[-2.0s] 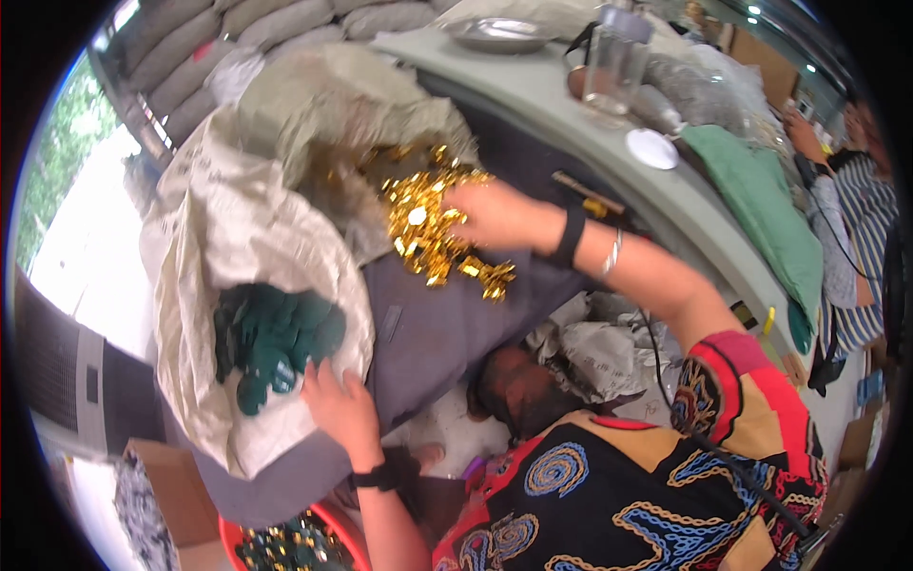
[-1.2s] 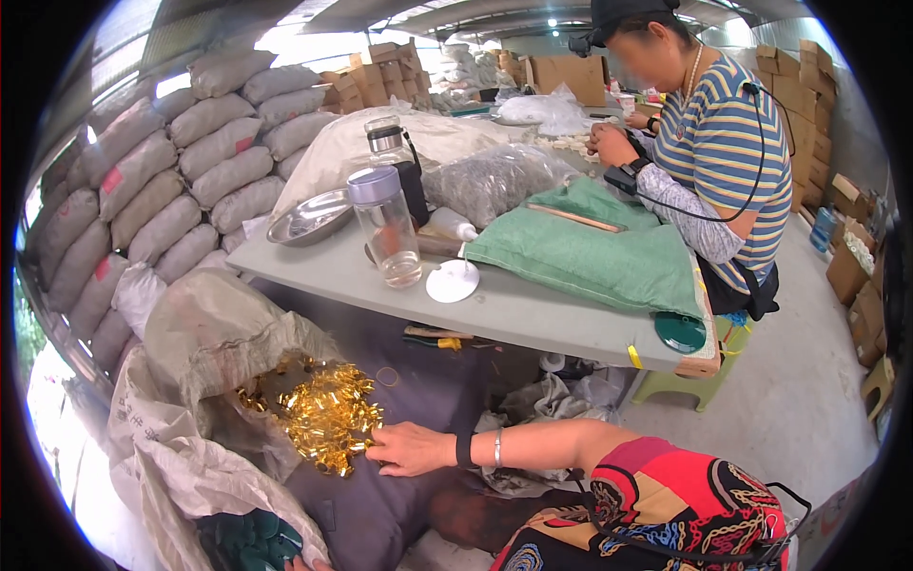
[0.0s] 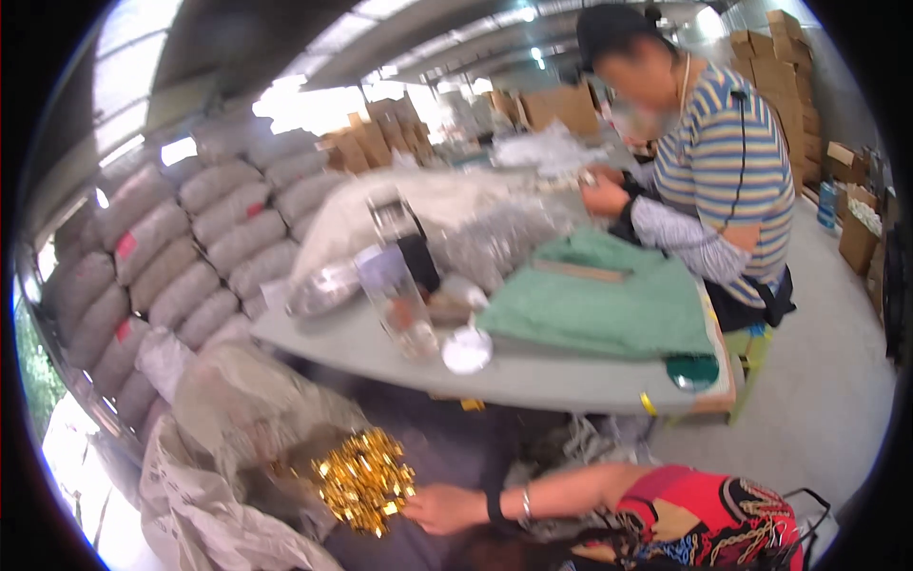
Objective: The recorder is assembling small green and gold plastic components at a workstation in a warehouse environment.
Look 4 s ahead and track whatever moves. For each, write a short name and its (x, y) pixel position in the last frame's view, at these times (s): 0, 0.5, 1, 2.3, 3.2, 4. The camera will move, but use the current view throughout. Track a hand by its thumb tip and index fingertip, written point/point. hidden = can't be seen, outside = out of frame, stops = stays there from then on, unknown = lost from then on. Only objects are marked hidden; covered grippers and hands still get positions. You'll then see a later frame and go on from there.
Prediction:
left hand: outside outside outside outside outside outside/(486, 570)

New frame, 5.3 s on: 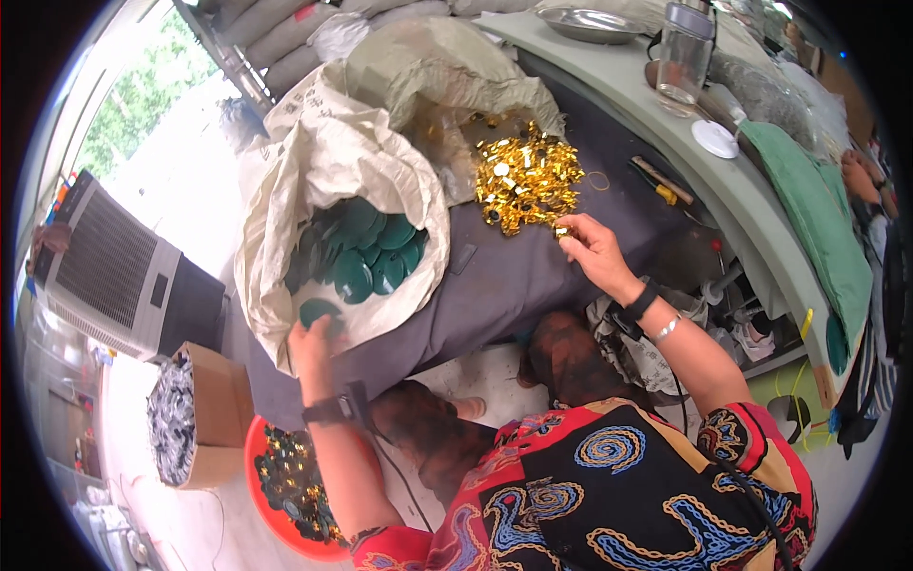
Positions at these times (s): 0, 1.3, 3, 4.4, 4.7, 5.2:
green plastic disc: (321, 315) (482, 330) hidden hidden hidden hidden
small gold plastic piece: (562, 231) (499, 339) hidden hidden hidden hidden
small gold plastic piece: hidden hidden (508, 254) (482, 345) (476, 351) (489, 361)
left hand: (327, 319)/(324, 315) (496, 370)/(486, 343) (344, 292)/(326, 279) (484, 368)/(478, 352) (481, 372)/(473, 359) (486, 375)/(493, 363)
right hand: (558, 244)/(552, 229) (495, 349)/(489, 346) (509, 262)/(510, 257) (487, 355)/(477, 342) (478, 355)/(477, 356) (510, 364)/(497, 350)

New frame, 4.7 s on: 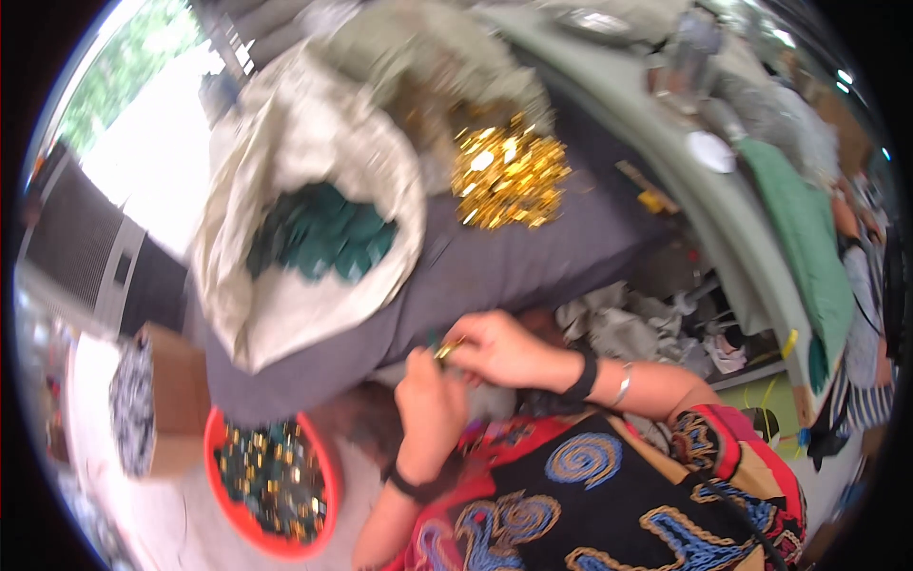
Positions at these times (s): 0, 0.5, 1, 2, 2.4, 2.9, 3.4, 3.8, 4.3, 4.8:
green plastic disc: (434, 348) (446, 351) (424, 348) (337, 521) hidden hidden hidden hidden hidden hidden
small gold plastic piece: (445, 350) (458, 361) (439, 346) (347, 528) hidden hidden hidden hidden hidden hidden
green plastic disc: hidden hidden hidden hidden hidden hidden (298, 265) (301, 246) (301, 257) (302, 271)
left hand: (449, 372)/(442, 358) (456, 376)/(463, 364) (441, 374)/(433, 365) (340, 533)/(341, 525) outside outside (301, 267)/(279, 255) (310, 268)/(283, 255) (306, 270)/(296, 269) (321, 284)/(310, 274)
right hand: (447, 354)/(446, 354) (481, 365)/(468, 350) (434, 352)/(441, 352) (422, 294)/(419, 290) (437, 294)/(430, 290) (426, 312)/(420, 304) (479, 244)/(471, 222) (455, 233)/(457, 233) (450, 230)/(458, 226) (473, 269)/(472, 258)

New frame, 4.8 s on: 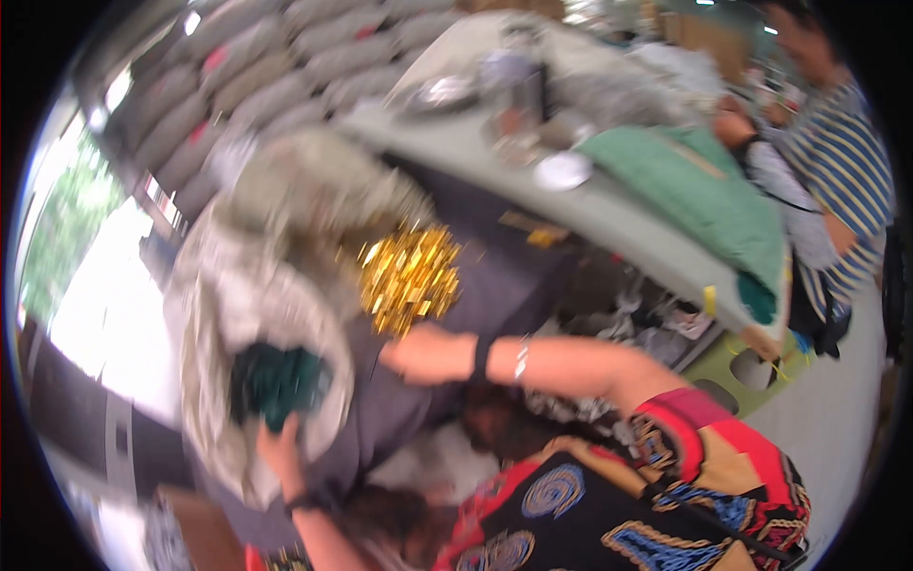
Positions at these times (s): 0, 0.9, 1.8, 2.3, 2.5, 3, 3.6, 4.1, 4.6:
green plastic disc: (275, 411) (390, 436) (502, 369) (509, 369) (519, 374) (514, 381) (477, 387) (460, 406) (428, 410)
small gold plastic piece: hidden (413, 425) (491, 392) (521, 378) (530, 384) (526, 387) (492, 388) (476, 408) (446, 410)
left hand: (294, 418)/(283, 412) (407, 450)/(406, 445) (503, 387)/(509, 382) (511, 385)/(512, 384) (519, 389)/(514, 389) (514, 394)/(509, 393) (483, 396)/(491, 391) (468, 429)/(464, 422) (444, 421)/(450, 413)
right hand: (408, 367)/(404, 359) (419, 434)/(402, 424) (521, 373)/(527, 350) (838, 172)/(858, 161) (781, 183)/(795, 182) (573, 384)/(558, 351) (507, 401)/(485, 376) (482, 421)/(471, 398) (462, 415)/(441, 390)

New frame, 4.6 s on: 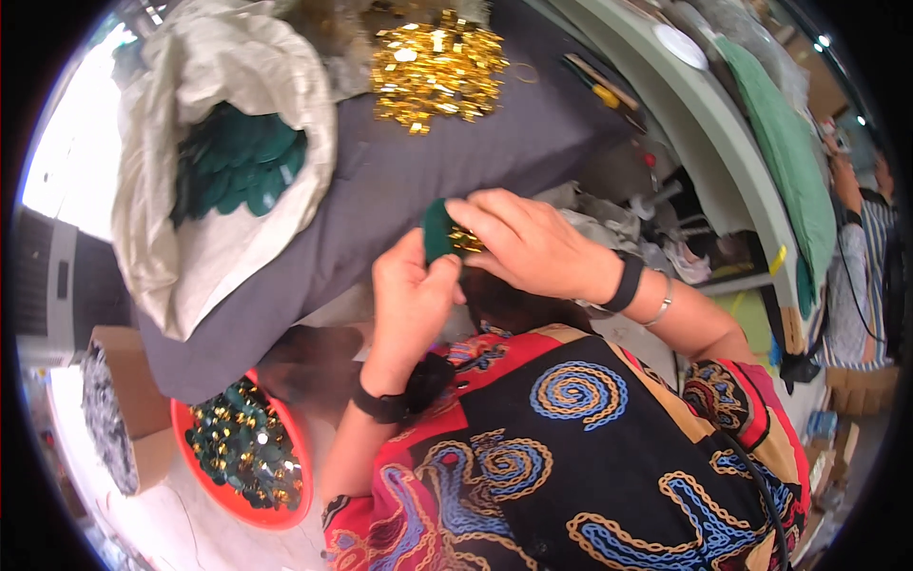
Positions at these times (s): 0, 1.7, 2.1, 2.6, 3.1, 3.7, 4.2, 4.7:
green plastic disc: hidden hidden hidden (251, 173) (267, 203) (257, 207) (349, 262) (385, 282)
small gold plastic piece: hidden hidden hidden hidden hidden hidden (405, 233) (407, 276)
left hand: (453, 253)/(463, 245) outside (250, 378)/(244, 367) (279, 184)/(240, 183) (275, 206)/(262, 198) (259, 216)/(256, 213) (347, 277)/(347, 261) (403, 297)/(396, 292)
right hand: (479, 253)/(468, 209) (375, 192)/(369, 185) (381, 197)/(375, 187) (356, 209)/(354, 195) (424, 143)/(423, 136) (424, 171)/(423, 165) (413, 249)/(399, 231) (417, 283)/(398, 263)

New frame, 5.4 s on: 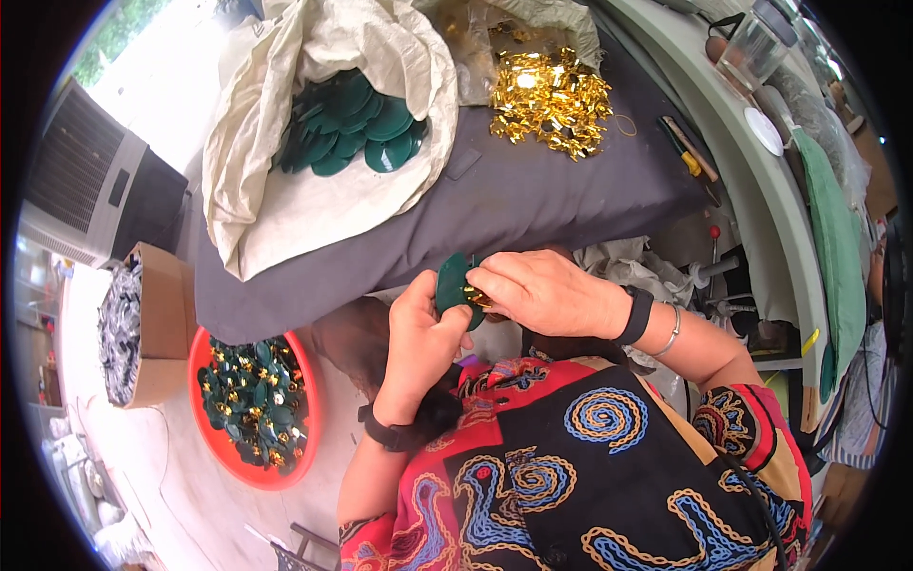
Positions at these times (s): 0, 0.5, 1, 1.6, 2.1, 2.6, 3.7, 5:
green plastic disc: (456, 290) (433, 308) hidden hidden hidden hidden hidden hidden
small gold plastic piece: (476, 294) (456, 315) hidden hidden hidden hidden hidden hidden
green plastic disc: hidden hidden hidden hidden (365, 183) (358, 194) (442, 261) (445, 268)
left hand: (463, 306)/(462, 296) (447, 326)/(438, 315) (241, 406)/(234, 403) (396, 158)/(363, 148) (369, 191)/(360, 192) (360, 200)/(360, 201) (446, 279)/(446, 267) (456, 296)/(455, 280)
right hand: (494, 305)/(475, 275) (464, 330)/(453, 303) (464, 252)/(454, 216) (499, 199)/(496, 186) (534, 150)/(529, 133) (488, 133)/(485, 127) (476, 273)/(462, 244) (464, 271)/(457, 262)

